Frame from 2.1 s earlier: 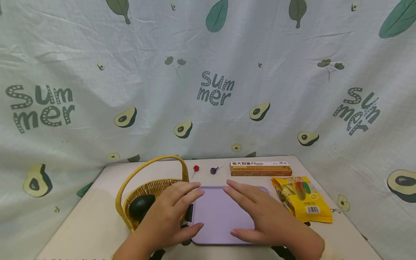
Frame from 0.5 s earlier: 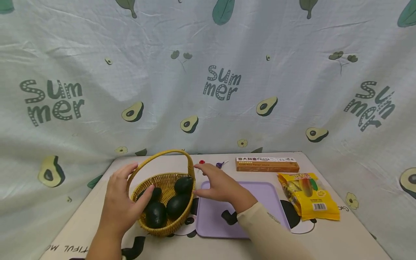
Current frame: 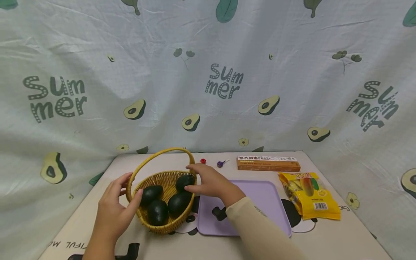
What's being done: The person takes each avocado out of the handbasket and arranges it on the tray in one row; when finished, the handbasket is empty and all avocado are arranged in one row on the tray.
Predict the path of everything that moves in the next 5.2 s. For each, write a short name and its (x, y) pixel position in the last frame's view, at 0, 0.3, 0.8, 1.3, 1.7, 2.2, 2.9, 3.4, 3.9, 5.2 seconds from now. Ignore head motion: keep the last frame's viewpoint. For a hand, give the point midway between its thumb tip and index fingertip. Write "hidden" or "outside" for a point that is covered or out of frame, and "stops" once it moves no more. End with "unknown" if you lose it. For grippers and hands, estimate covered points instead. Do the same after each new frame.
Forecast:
dark green avocado: (185, 183) (185, 183) (177, 184) (174, 186) (169, 187) (171, 187) (169, 182) (168, 176) (169, 176) (193, 180)
right hand: (183, 177) (178, 179) (168, 177) (164, 175) (163, 178) (163, 184) (159, 180) (158, 176) (161, 175) (186, 180)

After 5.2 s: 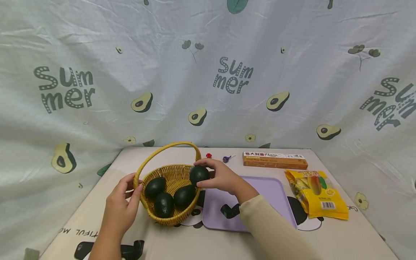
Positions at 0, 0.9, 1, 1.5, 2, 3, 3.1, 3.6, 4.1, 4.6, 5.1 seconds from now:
dark green avocado: (200, 176) (209, 185) (210, 187) (211, 192) stops
right hand: (193, 175) (204, 184) (204, 186) (205, 189) (205, 190) (202, 179) (201, 178) (194, 176) (188, 177) (180, 178) (173, 181)

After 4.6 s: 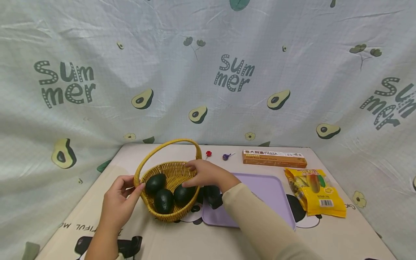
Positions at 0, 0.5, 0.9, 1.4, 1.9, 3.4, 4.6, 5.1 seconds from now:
dark green avocado: (185, 194) (185, 194) (185, 194) (185, 194) (183, 195) (179, 172) (200, 166) (208, 167)
right hand: (180, 175) (174, 178) (171, 183) (171, 186) (172, 191) (167, 168) (191, 165) (200, 165)

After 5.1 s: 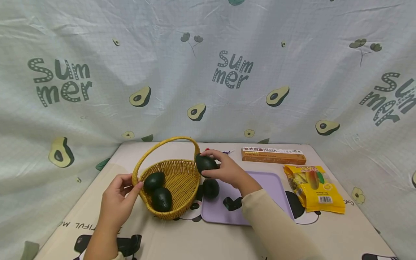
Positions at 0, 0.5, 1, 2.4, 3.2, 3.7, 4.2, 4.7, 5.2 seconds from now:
dark green avocado: (207, 165) (217, 170) (223, 175) (228, 189) stops
right hand: (198, 164) (208, 168) (216, 173) (221, 187) (223, 184) (223, 182) (218, 175) (207, 171) (197, 169)

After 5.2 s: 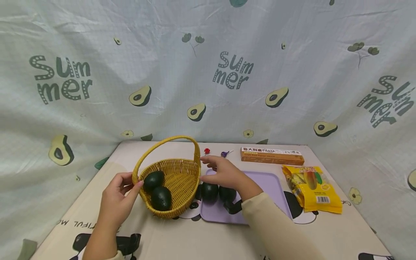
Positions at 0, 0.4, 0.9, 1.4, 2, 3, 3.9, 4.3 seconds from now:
dark green avocado: (161, 199) (161, 199) (161, 199) (161, 199) (161, 199) (161, 199) (163, 199) (170, 196)
right hand: (197, 168) (188, 168) (177, 169) (168, 174) (160, 183) (155, 193) (158, 194) (162, 192)

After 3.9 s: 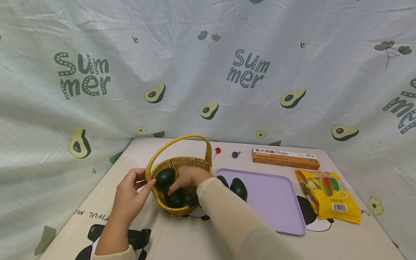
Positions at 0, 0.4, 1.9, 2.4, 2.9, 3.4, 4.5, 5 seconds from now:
dark green avocado: (174, 196) (181, 194) (190, 170) (196, 172) (206, 167) (221, 163) (245, 169) (250, 176)
right hand: (169, 191) (173, 189) (185, 170) (189, 171) (199, 164) (212, 162) (238, 166) (243, 173)

